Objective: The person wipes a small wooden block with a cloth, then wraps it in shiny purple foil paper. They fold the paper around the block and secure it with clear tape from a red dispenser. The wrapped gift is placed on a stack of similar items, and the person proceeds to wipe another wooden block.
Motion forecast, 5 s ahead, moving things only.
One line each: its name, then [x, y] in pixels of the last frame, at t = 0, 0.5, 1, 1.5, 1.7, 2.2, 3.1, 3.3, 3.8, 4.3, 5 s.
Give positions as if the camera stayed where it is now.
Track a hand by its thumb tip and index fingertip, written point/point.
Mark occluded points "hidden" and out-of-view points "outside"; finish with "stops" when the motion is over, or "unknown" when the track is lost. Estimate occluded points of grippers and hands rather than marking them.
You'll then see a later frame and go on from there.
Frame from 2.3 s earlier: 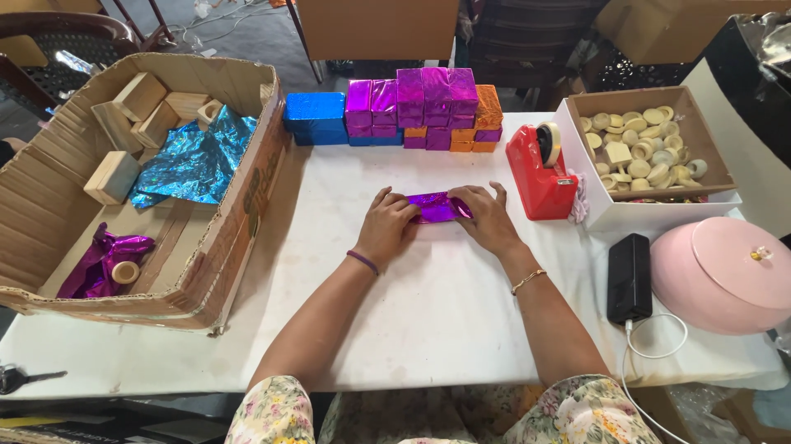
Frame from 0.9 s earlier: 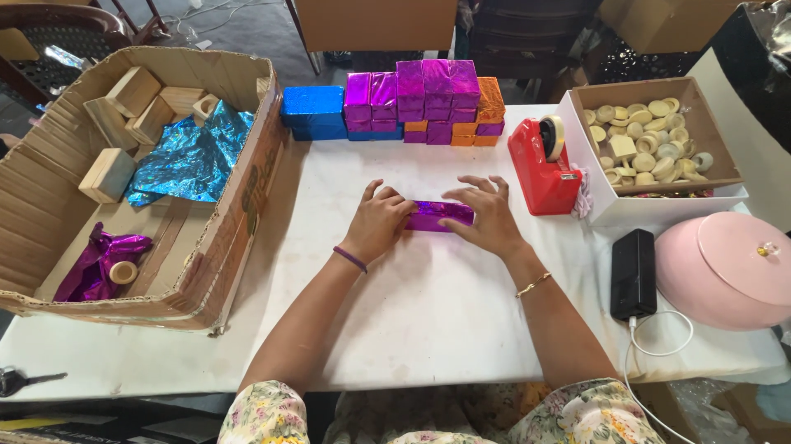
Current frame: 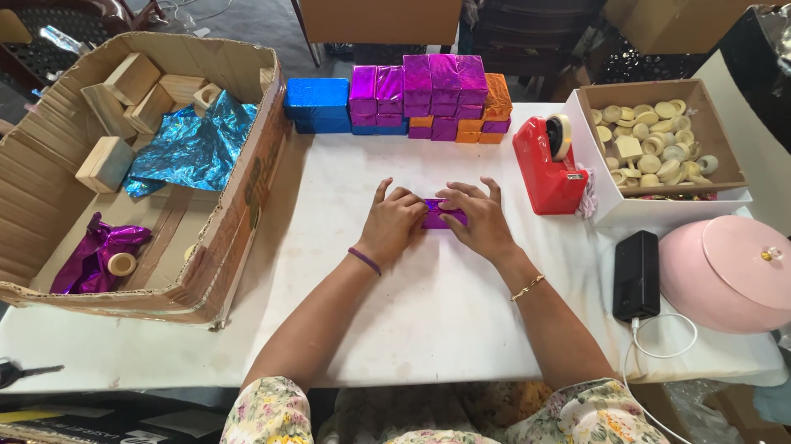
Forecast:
wooden block wrapped in purple foil: [436, 213] [429, 213] [431, 212] [438, 210] [439, 209] [430, 210] [438, 218] [441, 215] [446, 223] [451, 233] [447, 225]
left hand: [418, 221]/[423, 214] [424, 205]/[421, 186] [428, 224]/[428, 209] [422, 221]/[427, 198] [430, 217]/[425, 187] [425, 198]/[424, 197] [425, 210]/[427, 212] [434, 226]/[427, 215] [426, 233]/[428, 222] [426, 238]/[429, 226] [426, 231]/[429, 221]
right hand: [441, 215]/[440, 196] [444, 215]/[442, 202] [445, 216]/[443, 205] [442, 220]/[445, 185] [448, 213]/[454, 179] [435, 230]/[437, 201] [434, 223]/[437, 209] [438, 225]/[440, 202] [461, 198]/[458, 179] [463, 192]/[446, 188] [486, 219]/[481, 202]

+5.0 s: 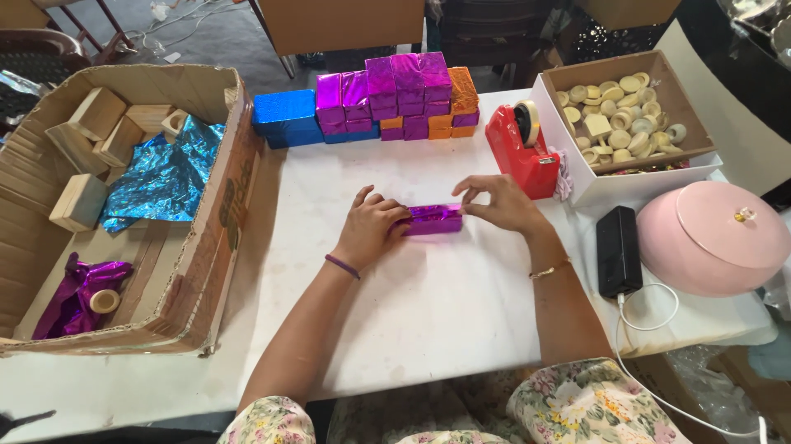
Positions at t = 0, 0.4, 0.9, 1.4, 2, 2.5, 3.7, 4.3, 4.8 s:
wooden block wrapped in purple foil: [426, 220] [427, 196] [437, 202] [426, 197] [421, 195] [424, 193] [422, 192] [420, 184] [419, 184]
piece of clear tape: hidden hidden hidden hidden hidden hidden [570, 165] [430, 184] [433, 189]
left hand: [406, 228]/[408, 218] [409, 215]/[410, 205] [417, 219]/[419, 207] [411, 212]/[411, 203] [406, 207]/[408, 198] [407, 206]/[409, 200] [403, 205]/[406, 197] [417, 205]/[411, 202] [416, 205]/[409, 203]
right hand: [463, 209]/[456, 193] [620, 437]/[496, 420] [542, 398]/[534, 417] unknown

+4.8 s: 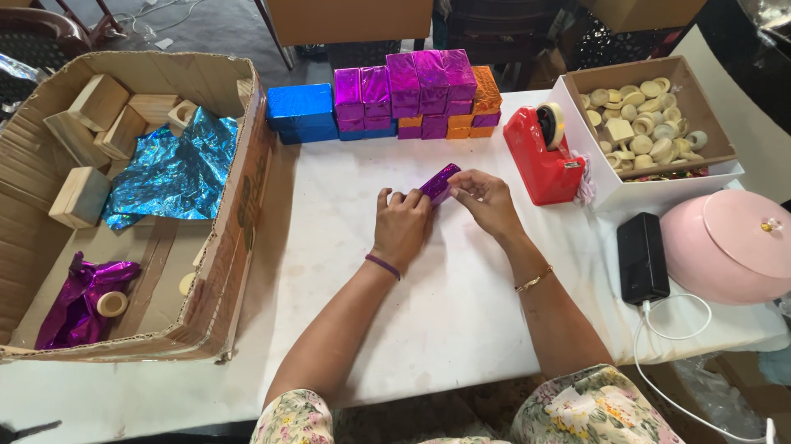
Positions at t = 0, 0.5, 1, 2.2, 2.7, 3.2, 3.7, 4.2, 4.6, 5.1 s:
wooden block wrapped in purple foil: [435, 186] [435, 187] [434, 187] [436, 184] [438, 184] [439, 183] [439, 191] [443, 162] [463, 164] [454, 174]
left hand: [432, 207]/[424, 205] [432, 206]/[424, 205] [432, 206]/[425, 205] [434, 204]/[426, 206] [434, 204]/[428, 202] [435, 205]/[428, 202] [443, 208]/[430, 196] [443, 182]/[422, 155] [435, 173]/[436, 168] [429, 170]/[432, 170]
right hand: [452, 191]/[451, 180] [449, 189]/[450, 181] [442, 189]/[444, 184] [438, 189]/[453, 180] [441, 182]/[457, 191] [441, 188]/[460, 195] [449, 190]/[461, 190] [474, 165]/[480, 146] [468, 175]/[490, 155] [462, 187]/[476, 170]

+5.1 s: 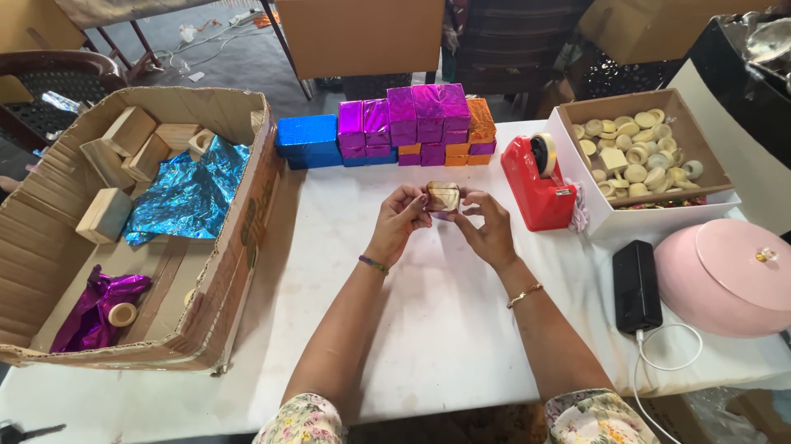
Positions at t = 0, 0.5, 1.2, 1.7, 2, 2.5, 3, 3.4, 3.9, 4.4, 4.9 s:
wooden block wrapped in purple foil: [442, 201] [440, 203] [440, 210] [446, 207] [447, 209] [445, 211] [440, 212] [440, 214] [440, 219] stops
left hand: [420, 197]/[422, 197] [426, 200]/[421, 203] [436, 202]/[423, 200] [439, 204]/[436, 200] [439, 203]/[435, 201] [443, 209]/[440, 207] [435, 204]/[437, 191] [433, 201]/[437, 197] [435, 203]/[438, 199] [439, 200]/[445, 195] [442, 201]/[448, 193]
right hand: [450, 214]/[464, 198] [449, 217]/[460, 197] [447, 223]/[454, 202] [454, 222]/[456, 201] [452, 223]/[451, 201] [451, 223]/[452, 200] [450, 224]/[451, 201] [449, 226]/[442, 204] [448, 229]/[445, 202] [448, 230]/[444, 202] [451, 226]/[449, 198]

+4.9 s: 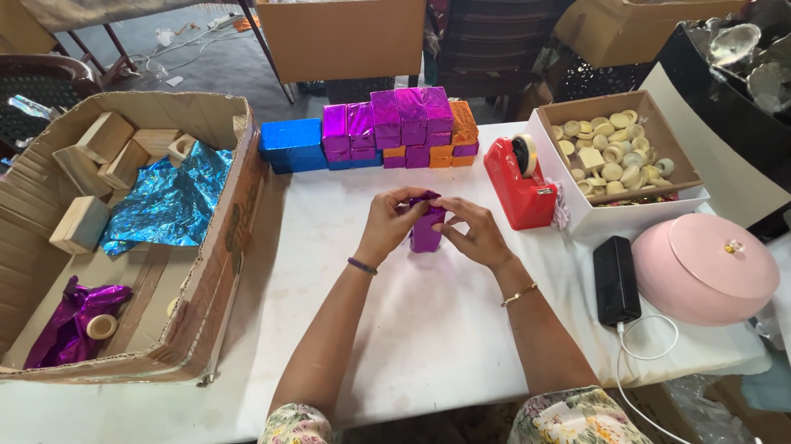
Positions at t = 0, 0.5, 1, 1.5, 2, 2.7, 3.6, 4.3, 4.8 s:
wooden block wrapped in purple foil: [426, 223] [431, 220] [433, 222] [435, 215] [431, 207] [394, 196] [399, 203] [401, 204] [409, 196]
piece of clear tape: hidden hidden hidden hidden hidden hidden [532, 173] [546, 193] [517, 198]
left hand: [425, 203]/[432, 195] [439, 217]/[439, 185] [436, 211]/[442, 179] [438, 213]/[448, 192] [441, 217]/[438, 200] [411, 208]/[415, 193] [415, 219]/[419, 203] [417, 217]/[420, 200] [423, 212]/[424, 196]
right hand: [435, 227]/[433, 200] [441, 222]/[438, 195] [440, 221]/[448, 185] [443, 219]/[439, 198] [446, 213]/[445, 203] [546, 171]/[550, 172] [537, 177]/[544, 179] [543, 196]/[558, 189] [500, 201]/[500, 197]

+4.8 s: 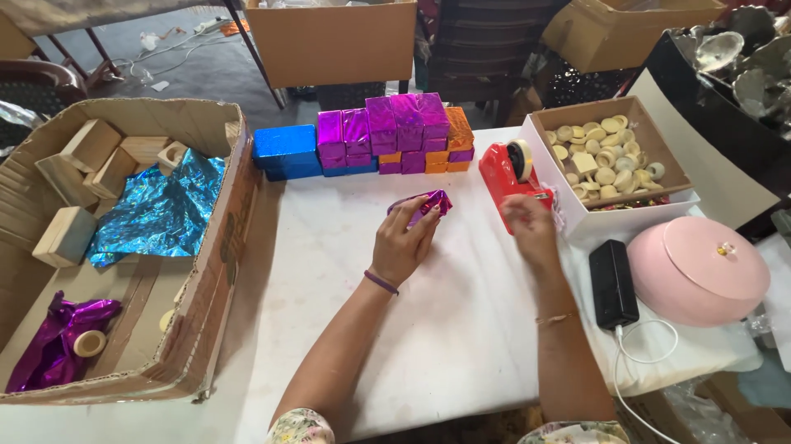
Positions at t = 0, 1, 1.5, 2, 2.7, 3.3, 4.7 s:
wooden block wrapped in purple foil: [420, 206] [419, 210] [420, 211] [425, 211] [445, 217] [448, 222] [439, 236]
piece of clear tape: [522, 204] [454, 218] [455, 226] [454, 229] [462, 223] hidden hidden
left hand: [435, 221]/[436, 206] [435, 232]/[446, 215] [436, 234]/[448, 217] [438, 237]/[451, 218] [452, 232]/[454, 215] [436, 214]/[423, 188] [443, 235]/[439, 204]
right hand: [507, 208]/[507, 204] [462, 225]/[462, 221] [463, 225]/[483, 207] [461, 225]/[480, 215] [463, 223]/[478, 225] [459, 235]/[475, 195] [437, 243]/[462, 222]

